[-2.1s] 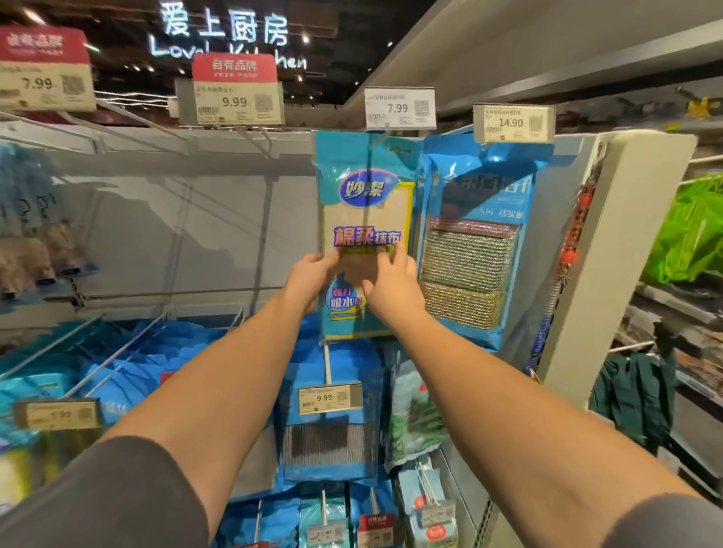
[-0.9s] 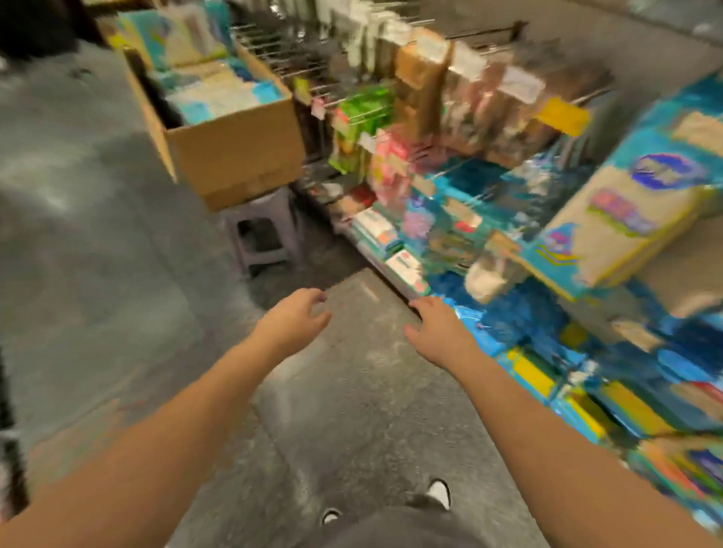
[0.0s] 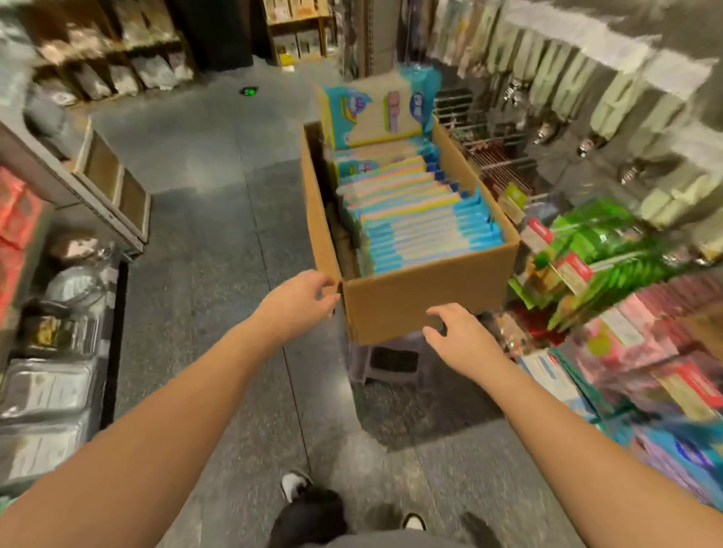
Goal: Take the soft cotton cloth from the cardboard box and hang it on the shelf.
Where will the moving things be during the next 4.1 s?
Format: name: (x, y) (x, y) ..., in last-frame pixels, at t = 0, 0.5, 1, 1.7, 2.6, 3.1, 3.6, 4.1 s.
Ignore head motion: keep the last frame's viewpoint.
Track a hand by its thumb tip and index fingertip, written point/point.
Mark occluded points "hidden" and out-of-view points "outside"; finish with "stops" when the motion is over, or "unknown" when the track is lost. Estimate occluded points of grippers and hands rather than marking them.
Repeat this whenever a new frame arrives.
teal pack of cotton cloths: (378, 110) (378, 110) (378, 110) (388, 135) (364, 215) (440, 530) outside hidden
left hand: (337, 292)/(333, 282) (282, 139)/(287, 136) (342, 84)/(339, 70) (360, 97)/(356, 84) (259, 169)/(289, 167) (363, 455)/(394, 449) unknown
right hand: (426, 326)/(428, 309) (341, 185)/(352, 182) (352, 123)/(365, 125) (359, 119)/(376, 130) (321, 196)/(343, 208) outside unknown

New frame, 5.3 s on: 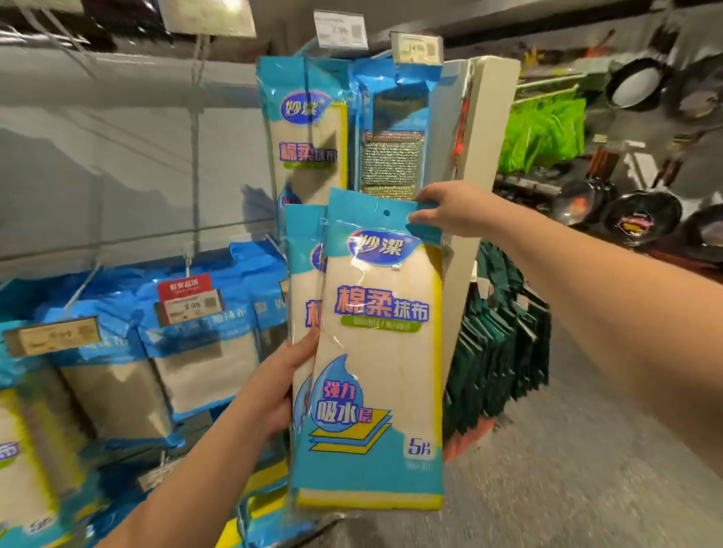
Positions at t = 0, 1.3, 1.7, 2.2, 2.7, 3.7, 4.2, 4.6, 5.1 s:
teal pack of cotton cloths: (375, 348) (348, 174) (350, 176) (340, 164) (330, 166) (317, 54) (317, 54) (317, 54) hidden
teal pack of cotton cloths: (303, 294) (282, 130) (281, 125) (275, 124) (270, 140) (262, 222) (322, 219) (351, 186) (357, 165)
left hand: (322, 330)/(339, 332) (298, 158)/(311, 168) (298, 153)/(314, 167) (293, 145)/(303, 162) (286, 158)/(294, 172) (234, 234)/(232, 226) (303, 215)/(296, 222) (326, 210)/(321, 217) (320, 183)/(324, 199)
right hand: (407, 215)/(412, 201) (352, 29)/(359, 30) (353, 30)/(360, 33) (347, 45)/(357, 37) (349, 54)/(358, 42) (300, 103)/(304, 95) (326, 99)/(331, 101) (348, 64)/(352, 70) (353, 30)/(359, 30)

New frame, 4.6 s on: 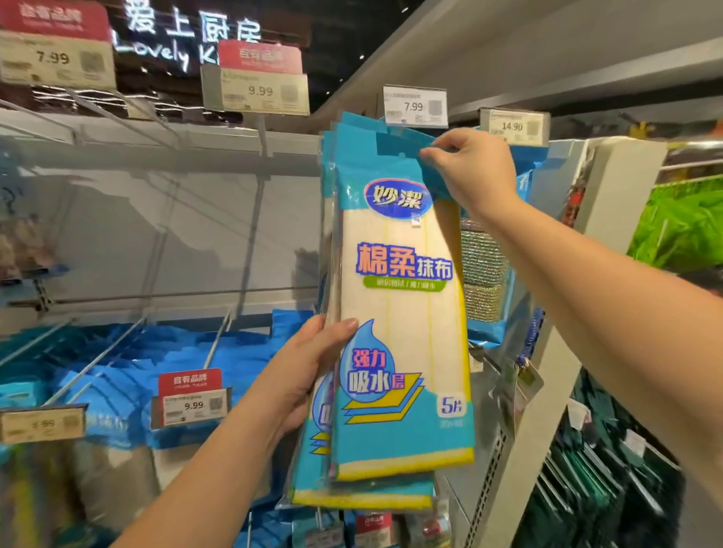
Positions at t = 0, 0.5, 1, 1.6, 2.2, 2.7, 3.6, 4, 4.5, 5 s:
teal pack of cotton cloths: (401, 311) (414, 284) (418, 275) (386, 254) (375, 247) (375, 250) (327, 174) stops
teal pack of cotton cloths: (320, 418) (329, 410) (328, 407) (363, 403) (289, 313) (256, 338) (388, 277) (398, 270) (396, 268) (401, 259)
left hand: (365, 330)/(361, 327) (362, 295)/(369, 303) (360, 276)/(380, 288) (351, 259)/(358, 274) (287, 285)/(285, 298) (229, 317)/(233, 328) (352, 262)/(352, 272) (366, 245)/(366, 260) (364, 237)/(368, 246) (370, 230)/(373, 243)
right hand: (421, 146)/(426, 152) (432, 108)/(441, 108) (430, 109)/(441, 106) (380, 217)/(409, 202) (373, 221)/(402, 211) (380, 235)/(404, 205) (433, 142)/(422, 116) (418, 142)/(414, 119) (416, 169)/(420, 140) (416, 138)/(416, 121)

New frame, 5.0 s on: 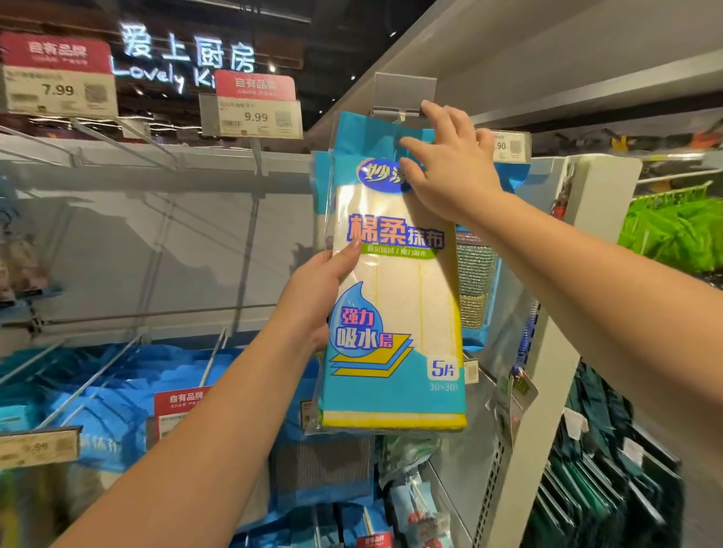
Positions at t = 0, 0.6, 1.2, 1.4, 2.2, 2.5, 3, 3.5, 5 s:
teal pack of cotton cloths: (393, 273) (391, 274) (360, 249) (355, 247) (342, 318) (342, 318) hidden hidden hidden
left hand: (363, 246)/(366, 258) (354, 242)/(368, 252) (340, 240)/(339, 254) (330, 251)/(329, 275) outside unknown
right hand: (405, 157)/(404, 141) (405, 191)/(413, 164) (374, 275)/(394, 245) (368, 287)/(390, 257) outside outside unknown

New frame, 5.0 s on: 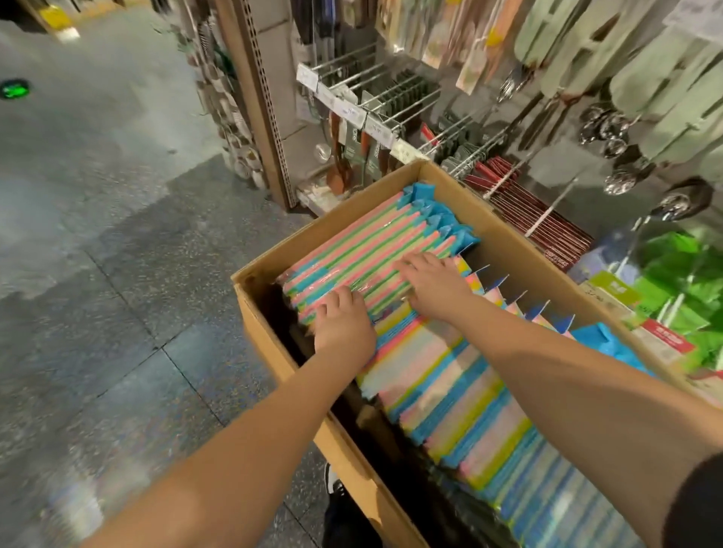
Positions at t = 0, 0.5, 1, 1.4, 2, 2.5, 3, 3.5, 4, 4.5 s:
teal pack of cotton cloths: hidden hidden hidden hidden (389, 280) (467, 332) (503, 347) outside hidden hidden
left hand: (367, 321)/(351, 292) (366, 320)/(353, 293) (365, 316)/(357, 294) (381, 318)/(352, 277) (369, 297)/(347, 268) (414, 344)/(382, 306) (470, 376)/(454, 381) outside unknown
right hand: (412, 291)/(394, 260) (406, 292)/(392, 259) (411, 285)/(387, 251) (403, 290)/(379, 251) (407, 266)/(384, 237) (509, 327)/(536, 294) (509, 391)/(462, 384) outside unknown

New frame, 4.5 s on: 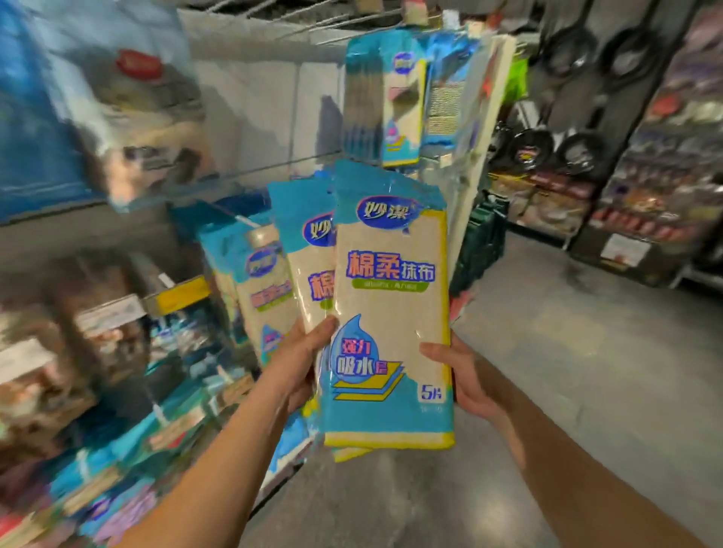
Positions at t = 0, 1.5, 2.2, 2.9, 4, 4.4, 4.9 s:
teal pack of cotton cloths: (387, 307) (447, 140) (453, 101) (443, 95) (420, 89) (445, 89) hidden
teal pack of cotton cloths: (307, 266) (408, 116) (416, 85) (410, 88) (400, 119) (424, 117) (441, 106)
left hand: (337, 325)/(339, 311) (430, 135)/(409, 143) (434, 106)/(416, 107) (424, 102)/(415, 101) (403, 120)/(387, 121) (428, 127)/(410, 124) (445, 103)/(428, 113)
right hand: (414, 352)/(407, 325) (453, 64)/(456, 68) (455, 18)/(452, 18) (438, 88)/(439, 75) (419, 93)/(422, 79) (437, 49)/(435, 40) (450, 29)/(452, 34)

